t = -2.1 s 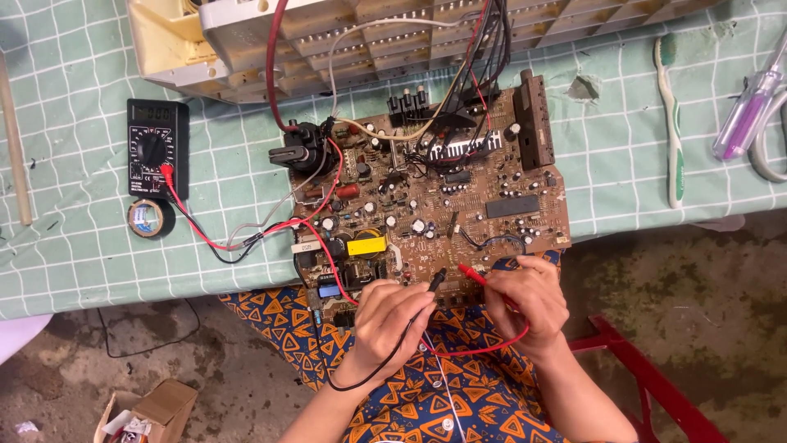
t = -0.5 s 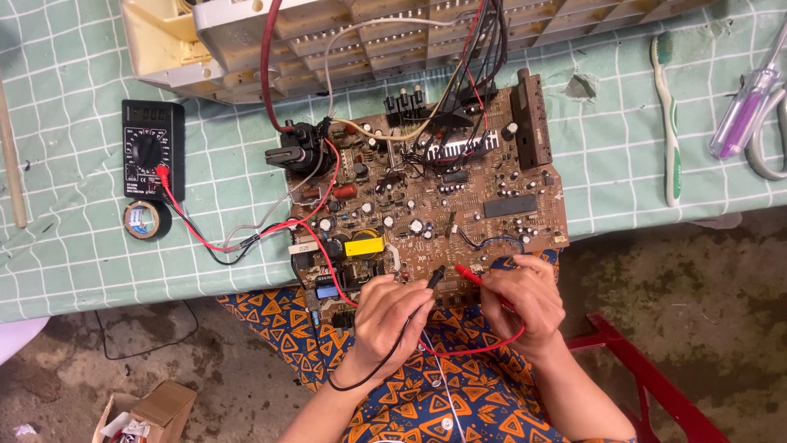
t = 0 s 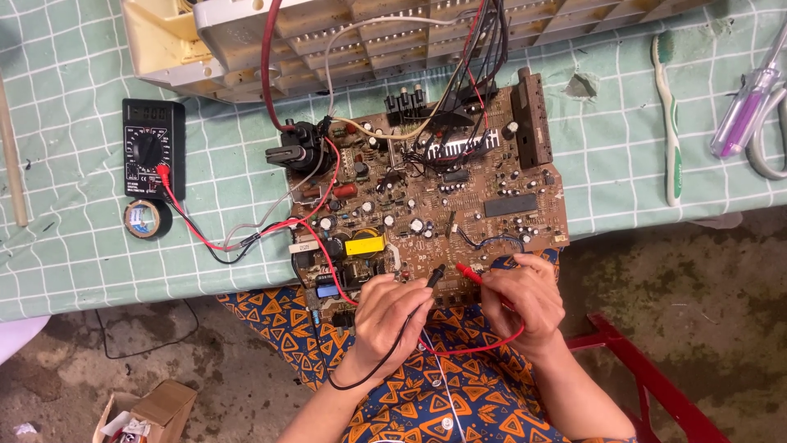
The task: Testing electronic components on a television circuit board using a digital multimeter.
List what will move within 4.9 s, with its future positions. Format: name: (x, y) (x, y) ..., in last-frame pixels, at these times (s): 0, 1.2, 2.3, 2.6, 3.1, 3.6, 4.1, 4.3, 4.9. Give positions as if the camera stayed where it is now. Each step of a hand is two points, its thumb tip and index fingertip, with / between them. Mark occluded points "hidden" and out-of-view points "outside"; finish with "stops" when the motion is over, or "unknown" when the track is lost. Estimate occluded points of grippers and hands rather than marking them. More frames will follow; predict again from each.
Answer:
red multimeter probe: (472, 276) (469, 273) (391, 330) (380, 328) (380, 310) (383, 286) (379, 293) (377, 297) (389, 303)
black multimeter probe: (434, 279) (432, 269) (288, 352) (264, 348) (282, 336) (290, 313) (287, 328) (280, 330) (310, 327)
left hand: (432, 300)/(428, 292) (434, 290)/(438, 278) (279, 367)/(284, 350) (254, 363)/(259, 347) (285, 343)/(284, 327) (294, 317)/(295, 302) (288, 338)/(292, 320) (285, 336)/(290, 320) (319, 331)/(322, 313)
right hand: (490, 275)/(486, 286) (482, 279)/(481, 283) (407, 336)/(407, 341) (395, 333)/(395, 334) (386, 310)/(389, 309) (384, 290)/(390, 284) (383, 294)/(391, 290) (380, 304)/(386, 294) (396, 319)/(400, 305)

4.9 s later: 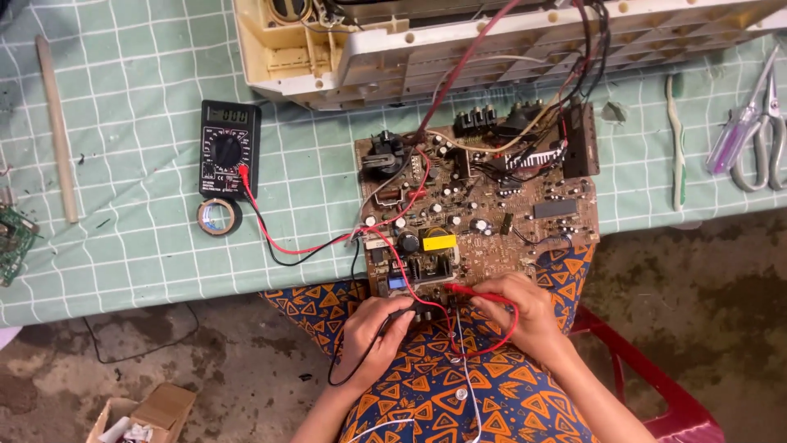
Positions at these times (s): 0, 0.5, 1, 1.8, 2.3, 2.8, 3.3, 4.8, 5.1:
red multimeter probe: (465, 290) (485, 291) (481, 285) (476, 289) (475, 286) (474, 278) (475, 278) (454, 271) (452, 268)
black multimeter probe: (401, 313) (415, 313) (420, 304) (430, 312) (433, 309) (428, 302) (428, 300) (417, 289) (415, 287)
left hand: (410, 316)/(410, 300) (418, 317)/(418, 304) (423, 311)/(422, 295) (437, 311)/(438, 297) (440, 307)/(441, 294) (433, 301)/(432, 288) (432, 302)/(433, 290) (422, 288)/(420, 276) (424, 290)/(417, 283)
right hand: (471, 304)/(476, 291) (491, 296)/(497, 290) (483, 287)/(488, 285) (477, 288)/(479, 287) (475, 285)/(480, 286) (478, 278)/(482, 278) (479, 279)/(483, 279) (473, 275)/(462, 270) (462, 280)/(463, 275)

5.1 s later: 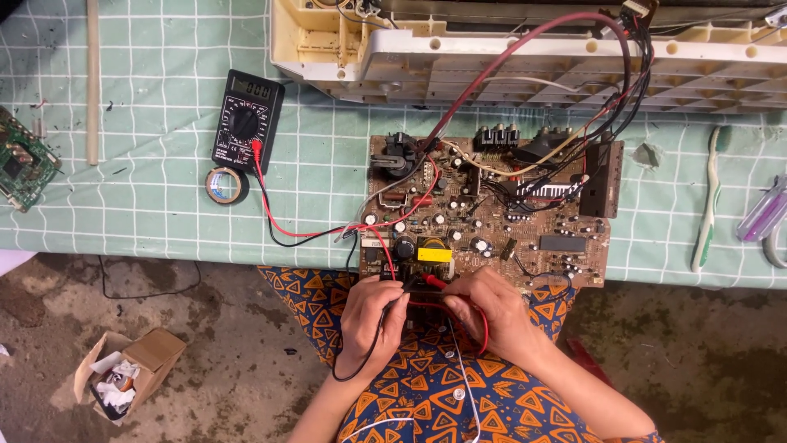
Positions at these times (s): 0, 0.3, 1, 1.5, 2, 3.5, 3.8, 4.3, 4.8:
red multimeter probe: (439, 284) (438, 284) (436, 284) (438, 285) (439, 286) (467, 282) (493, 267) (503, 287) (513, 288)
black multimeter probe: (398, 295) (410, 296) (412, 291) (419, 286) (419, 281) (409, 286) (410, 298) (463, 297) (473, 283)
left hand: (407, 300)/(401, 292) (416, 301)/(415, 290) (410, 296)/(415, 280) (416, 289)/(426, 268) (416, 289)/(423, 263) (405, 299)/(406, 277) (410, 308)/(409, 289) (463, 315)/(462, 305) (468, 301)/(468, 294)
right hand: (447, 298)/(449, 294) (445, 306)/(438, 284) (442, 299)/(442, 285) (443, 301)/(444, 285) (442, 302)/(444, 287) (491, 300)/(485, 287) (516, 286)/(516, 271) (522, 310)/(522, 297) (524, 306)/(526, 294)

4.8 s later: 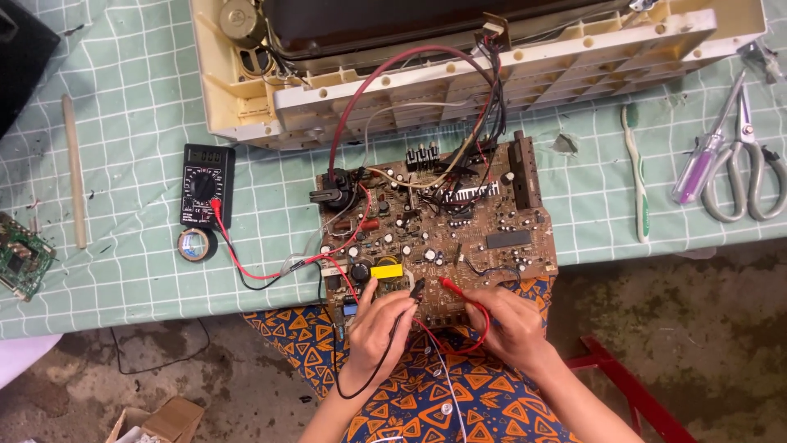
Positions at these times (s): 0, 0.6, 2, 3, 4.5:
red multimeter probe: (455, 289) (461, 283) (483, 288) (501, 273) (494, 279)
black multimeter probe: (416, 292) (422, 286) (449, 290) (459, 285) (460, 283)
left hand: (415, 309)/(412, 303) (419, 305)/(419, 297) (445, 312)/(447, 300) (454, 308)/(456, 296) (454, 304)/(456, 293)
right hand: (468, 305)/(467, 293) (472, 300)/(474, 290) (493, 298)/(494, 292) (514, 293)/(513, 283) (507, 291)/(507, 285)

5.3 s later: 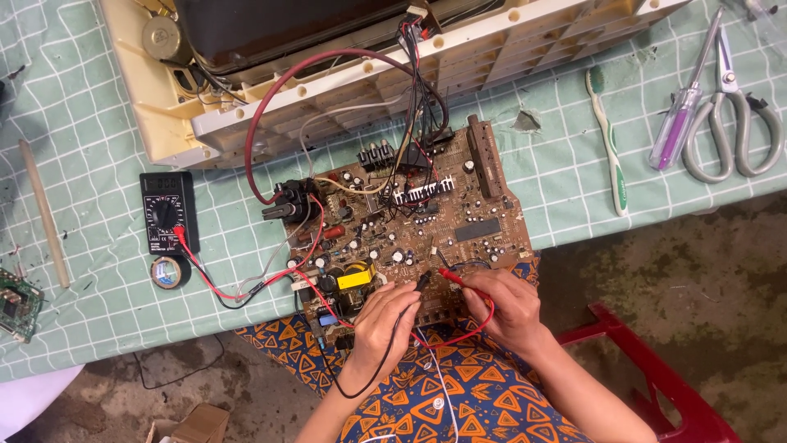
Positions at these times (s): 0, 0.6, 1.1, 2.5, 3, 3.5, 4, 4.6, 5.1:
red multimeter probe: (454, 278) (478, 277) (475, 277) (476, 275) (475, 275) (467, 286) (467, 285) (466, 286) (462, 290)
black multimeter probe: (422, 283) (440, 281) (440, 277) (441, 277) (441, 278) (433, 290) stops
left hand: (417, 306)/(418, 295) (437, 302)/(438, 292) (436, 301)/(437, 289) (437, 299)/(439, 288) (437, 301)/(437, 291) (430, 311)/(429, 302) stops
right hand: (467, 289)/(466, 282) (487, 287)/(488, 283) (483, 287)/(485, 281) (484, 283)/(485, 280) (482, 284)/(484, 280) (476, 295)/(479, 292) (479, 293)/(481, 291) (479, 293)/(479, 291) (473, 298)/(474, 294)

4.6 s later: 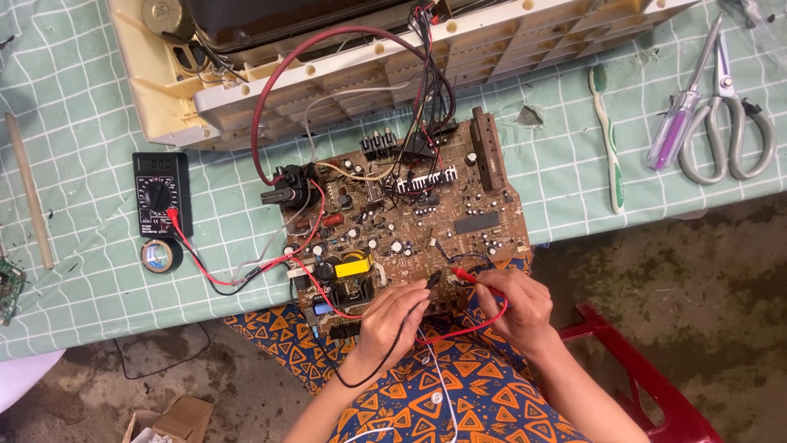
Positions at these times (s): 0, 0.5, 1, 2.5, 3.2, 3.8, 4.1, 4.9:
red multimeter probe: (467, 277) (463, 281) (462, 280) (447, 290) (445, 286) (446, 284) (444, 284) (430, 293)
black multimeter probe: (432, 282) (429, 284) (428, 284) (414, 294) (415, 289) (413, 290) (412, 289) (390, 310)
left hand: (429, 303)/(428, 293) (427, 305)/(426, 295) (425, 305)/(424, 294) (411, 314)/(410, 303) (412, 311)/(410, 300) (411, 310)/(410, 299) (408, 312)/(410, 299) (387, 330)/(386, 319)
right hand: (480, 284)/(480, 282) (474, 288)/(474, 285) (472, 287)/(473, 284) (457, 296)/(458, 293) (456, 295)/(456, 290) (454, 292)/(454, 289) (450, 293)/(454, 288) (439, 305)/(440, 300)

